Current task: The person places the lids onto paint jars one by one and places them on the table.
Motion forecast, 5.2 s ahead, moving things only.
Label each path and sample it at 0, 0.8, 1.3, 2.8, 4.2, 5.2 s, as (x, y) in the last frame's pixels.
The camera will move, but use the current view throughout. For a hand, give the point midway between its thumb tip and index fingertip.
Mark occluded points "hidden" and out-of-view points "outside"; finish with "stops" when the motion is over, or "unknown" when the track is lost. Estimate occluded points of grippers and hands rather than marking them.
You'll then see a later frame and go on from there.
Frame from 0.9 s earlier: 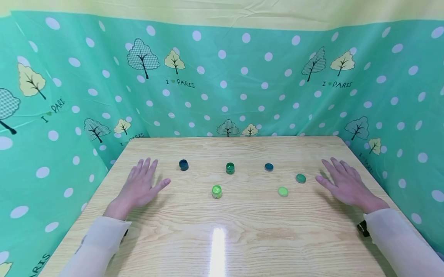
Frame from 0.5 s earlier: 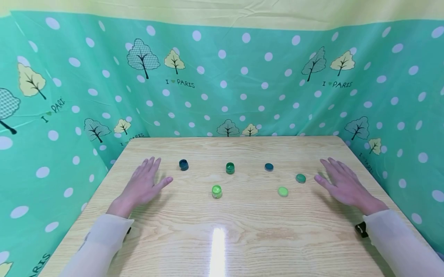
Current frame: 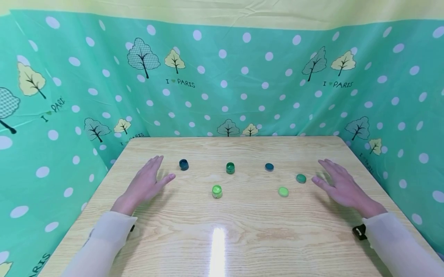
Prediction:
left hand: (163, 166) (170, 164) (173, 163) (181, 164) (181, 168) (187, 172)
right hand: (317, 169) (311, 170) (307, 171) (299, 175) (291, 172) (283, 169)

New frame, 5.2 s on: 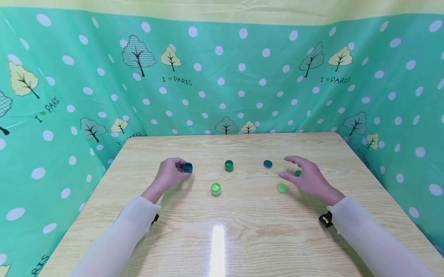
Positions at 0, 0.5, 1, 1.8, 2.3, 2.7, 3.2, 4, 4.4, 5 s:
dark blue paint jar: (187, 168) (191, 174) (197, 181) (206, 189) (211, 193) (215, 195) (218, 198) (223, 198) stops
left hand: (185, 171) (190, 178) (196, 185) (206, 195) (210, 198) (215, 202) (218, 204) (222, 205) stops
right hand: (281, 166) (278, 165) (274, 164) (270, 164) (269, 163) (267, 164) (265, 164) (263, 166) (261, 166) (259, 170)

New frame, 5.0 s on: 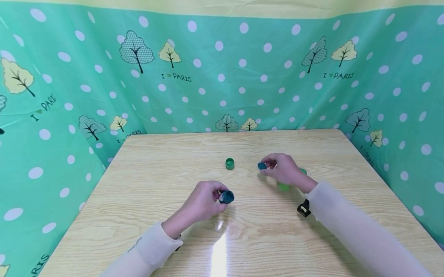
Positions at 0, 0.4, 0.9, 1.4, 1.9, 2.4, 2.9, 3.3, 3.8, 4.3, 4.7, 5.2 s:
dark blue paint jar: (226, 198) (227, 198) (228, 198) (229, 198) (231, 199) (233, 200) stops
dark blue jar lid: (262, 165) (260, 170) (258, 174) (254, 180) (251, 186) (248, 189) (245, 195) (242, 198) stops
left hand: (225, 203) (225, 203) (227, 203) (228, 203) (229, 204) (231, 204) (233, 205) stops
right hand: (260, 169) (257, 172) (255, 177) (250, 184) (246, 189) (245, 193) (242, 200) (239, 202) stops

